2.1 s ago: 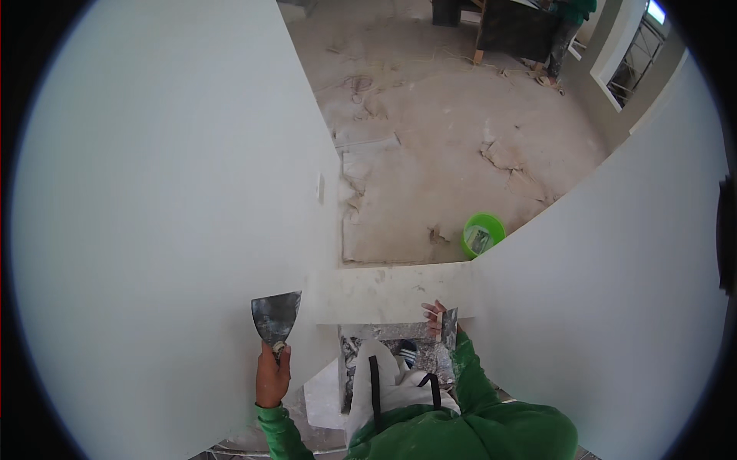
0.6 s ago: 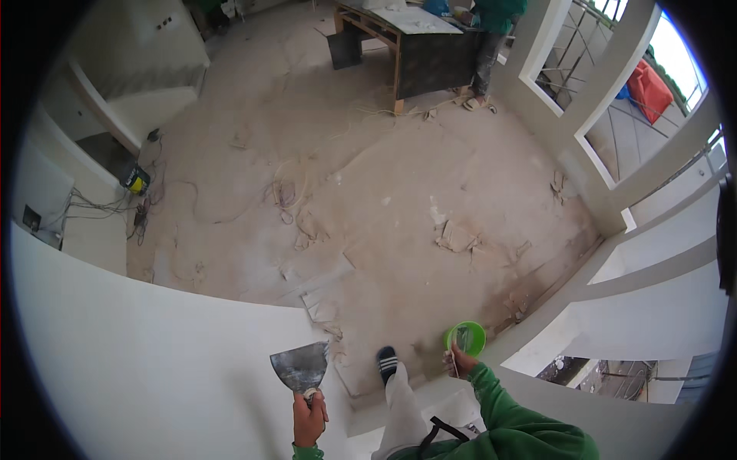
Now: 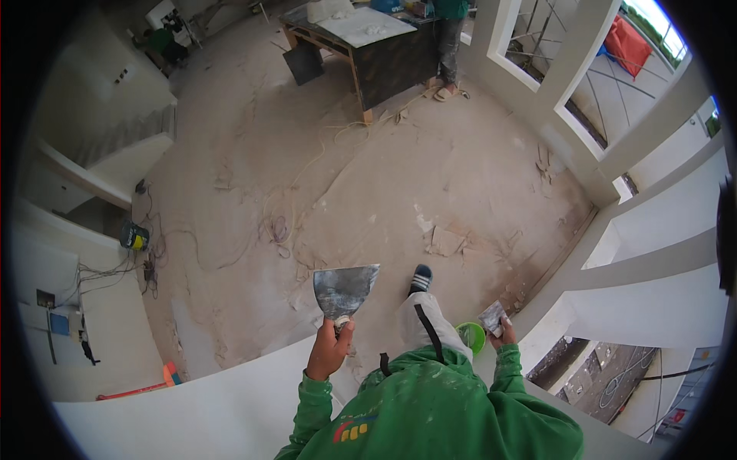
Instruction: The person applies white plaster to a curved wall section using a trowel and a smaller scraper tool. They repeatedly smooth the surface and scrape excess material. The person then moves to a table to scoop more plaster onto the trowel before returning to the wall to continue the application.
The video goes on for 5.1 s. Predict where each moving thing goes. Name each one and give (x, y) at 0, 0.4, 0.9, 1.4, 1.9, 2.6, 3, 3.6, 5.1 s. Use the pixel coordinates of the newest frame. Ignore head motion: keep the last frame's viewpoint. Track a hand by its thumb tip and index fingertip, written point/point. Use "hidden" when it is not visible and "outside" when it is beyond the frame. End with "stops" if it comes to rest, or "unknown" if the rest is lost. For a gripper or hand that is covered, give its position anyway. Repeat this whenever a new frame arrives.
wide putty knife with handle: (343, 297) (380, 131) (335, 71) (332, 51) (352, 48) (360, 45) (364, 43) (377, 42) (371, 43)
small rectangular metal scraper: (493, 317) (461, 184) (405, 87) (383, 54) (383, 55) (384, 58) (381, 56) (387, 35) (380, 41)
lump of white plaster: hidden (371, 40) (371, 40) (371, 40) (371, 40) (375, 48) (379, 50) (378, 23) (365, 24)
left hand: (348, 324)/(346, 322) (382, 147)/(380, 151) (343, 75)/(343, 79) (344, 51)/(342, 53) (365, 46)/(364, 49) (374, 43)/(372, 45) (377, 42)/(375, 44) (382, 42)/(382, 44) (376, 42)/(373, 45)
right hand: (499, 318)/(496, 313) (466, 183)/(466, 187) (408, 89)/(403, 88) (389, 56)/(383, 56) (388, 54)/(383, 56) (389, 59)/(383, 59) (386, 55)/(382, 57) (389, 35)/(384, 35) (386, 42)/(378, 40)

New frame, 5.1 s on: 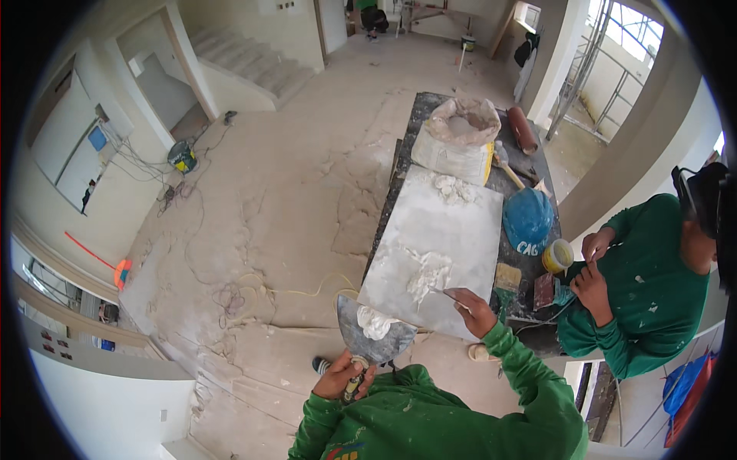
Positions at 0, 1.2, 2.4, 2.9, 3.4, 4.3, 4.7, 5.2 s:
wide putty knife with handle: (371, 337) (347, 317) (325, 329) (234, 373) (165, 402) (120, 451) hidden hidden
small rectangular metal scraper: (449, 296) (415, 304) (365, 315) (230, 373) (127, 403) (75, 410) hidden hidden
lump of white plaster: (374, 322) (354, 296) (335, 312) (207, 355) (134, 397) hidden hidden hidden
left hand: (360, 364)/(368, 346) (354, 343)/(352, 331) (304, 343)/(314, 317) (224, 402)/(237, 386) (170, 429)/(174, 411) (126, 459)/(125, 450) unknown
right hand: (458, 308)/(448, 291) (419, 316)/(412, 305) (362, 314)/(355, 302) (235, 391)/(210, 357) (185, 384)/(174, 374) (75, 407)/(76, 411) unknown

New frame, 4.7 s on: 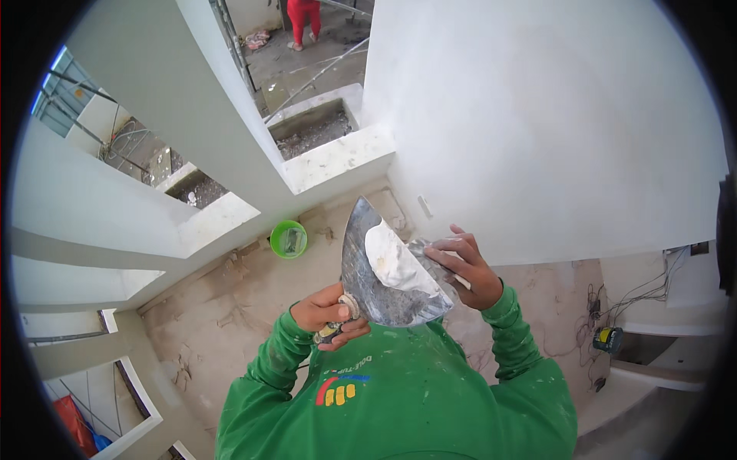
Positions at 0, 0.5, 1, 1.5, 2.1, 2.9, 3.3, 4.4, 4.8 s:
wide putty knife with handle: (385, 276) (362, 139) (318, 74) (341, 72) (288, 83) (274, 51) (295, 26) (283, 30) (257, 49)
small rectangular metal scraper: (435, 260) (408, 90) (342, 54) (336, 66) (356, 41) outside outside stops
lump of white plaster: (394, 259) (363, 122) (314, 64) (353, 61) (294, 72) (278, 46) (301, 20) (288, 23) (259, 43)
left hand: (345, 306)/(375, 295) (345, 169)/(361, 157) (309, 93)/(321, 87) (333, 90)/(334, 99) (296, 96)/(296, 105) (286, 50)/(288, 58) (300, 24)/(299, 31) (290, 29)/(292, 36) (269, 47)/(271, 52)
right hand: (442, 275)/(430, 245) (422, 96)/(409, 82) (347, 55)/(339, 44) (341, 64)/(345, 78) (354, 32)/(357, 34) outside outside stops

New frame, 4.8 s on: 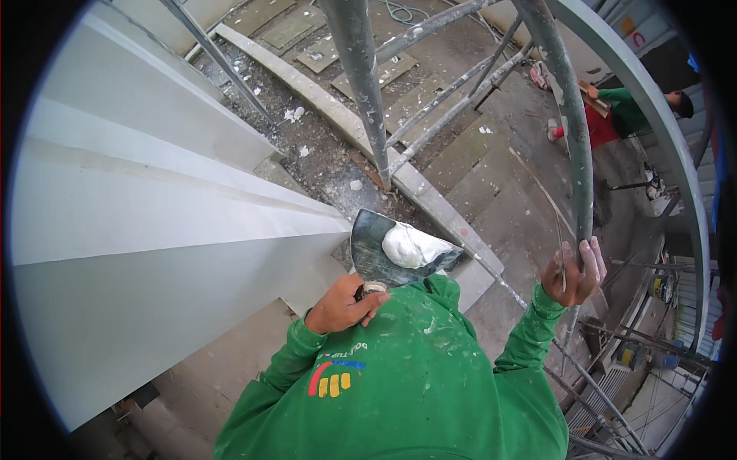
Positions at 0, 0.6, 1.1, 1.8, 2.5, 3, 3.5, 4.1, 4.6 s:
wide putty knife with handle: (391, 254) (339, 213) (337, 275) (393, 244) (400, 215) (376, 201) (376, 203) (378, 225) (352, 269)
small rectangular metal scraper: (561, 255) (430, 157) (368, 135) (349, 117) hidden hidden hidden hidden hidden
lump of white plaster: (412, 246) (352, 202) (353, 260) (409, 237) (412, 209) (377, 195) (377, 199) (382, 217) (350, 267)
left hand: (385, 297)/(379, 302) (352, 238)/(352, 230) (358, 292)/(345, 275) (394, 271)/(389, 264) (399, 239)/(392, 239) (388, 213)/(386, 209) (387, 212)/(385, 208) (390, 239)/(390, 244) (368, 275)/(357, 270)
right hand: (563, 249)/(567, 245) (434, 156)/(440, 153) (370, 132)/(372, 124) (356, 112)/(356, 95) unknown

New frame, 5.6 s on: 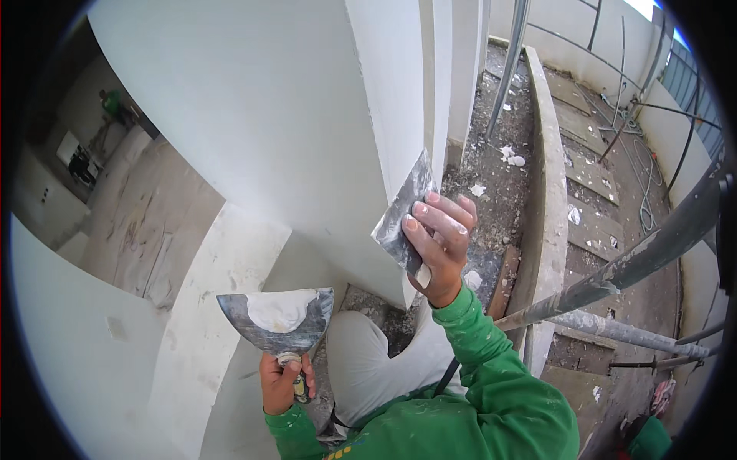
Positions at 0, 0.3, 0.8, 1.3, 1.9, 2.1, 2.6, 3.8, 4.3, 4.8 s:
wide putty knife with handle: (279, 325) (290, 307) (296, 304) (295, 308) (311, 316) (304, 337) (304, 348) (319, 372) (339, 379) (268, 354)
small rectangular metal scraper: (405, 219) (414, 245) (401, 170) (439, 312) (479, 265) (519, 252) (404, 324) (445, 296) (424, 342) (407, 290)
lump of white plaster: (280, 310) (293, 291) (300, 284) (299, 289) (316, 296) (311, 320) (332, 324) (300, 353) (331, 368) (255, 346)
left hand: (294, 358)/(288, 337) (304, 346)/(300, 332) (311, 346)/(307, 327) (309, 347)/(309, 332) (325, 363)/(316, 339) (321, 391)/(312, 365) (342, 404)/(342, 392) (318, 398)/(330, 369) (323, 396)/(338, 392) (286, 388)/(290, 374)
right hand: (397, 258)/(398, 236) (406, 260)/(405, 240) (408, 211)/(398, 175) (443, 311)/(448, 305) (480, 265)/(490, 256) (516, 267)/(523, 253) (398, 364)/(385, 362) (451, 294)/(447, 289) (438, 361)/(419, 345) (403, 302)/(412, 285)

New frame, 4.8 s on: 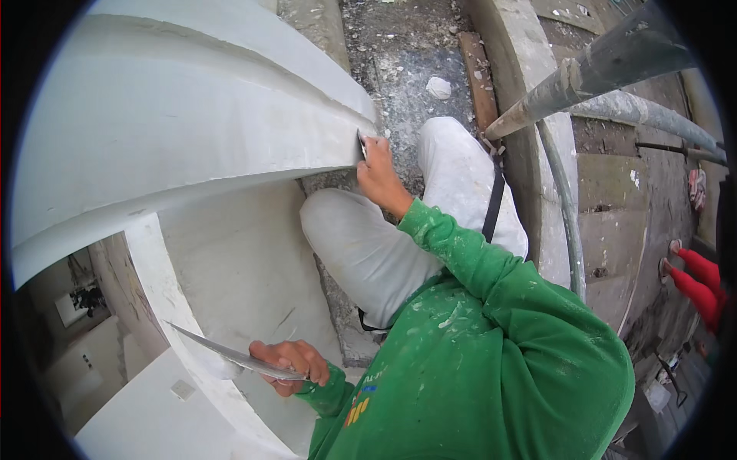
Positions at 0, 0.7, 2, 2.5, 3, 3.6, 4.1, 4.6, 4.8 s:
wide putty knife with handle: (240, 359) (259, 338) (250, 326) (245, 334) (255, 328) (251, 326) (247, 324) (248, 327) (250, 333)
small rectangular metal scraper: (362, 146) (375, 129) (392, 133) (393, 135) (297, 14) (347, 89) (367, 111) (382, 123) (399, 119)
lump of white plaster: (222, 363) (225, 335) (218, 326) (215, 332) (227, 328) (221, 325) (216, 323) (217, 327) (221, 333)
left hand: (282, 379)/(276, 360) (287, 365)/(266, 310) (282, 366)/(266, 323) (278, 372)/(268, 331) (289, 369)/(269, 324) unknown
right hand: (366, 162)/(364, 136) (393, 124)/(383, 122) (397, 125)/(398, 126) (392, 140)/(386, 131) (303, 58)/(323, 24) (351, 106)/(354, 90) (374, 125)/(374, 113) (388, 129)/(388, 122) (401, 128)/(400, 122)

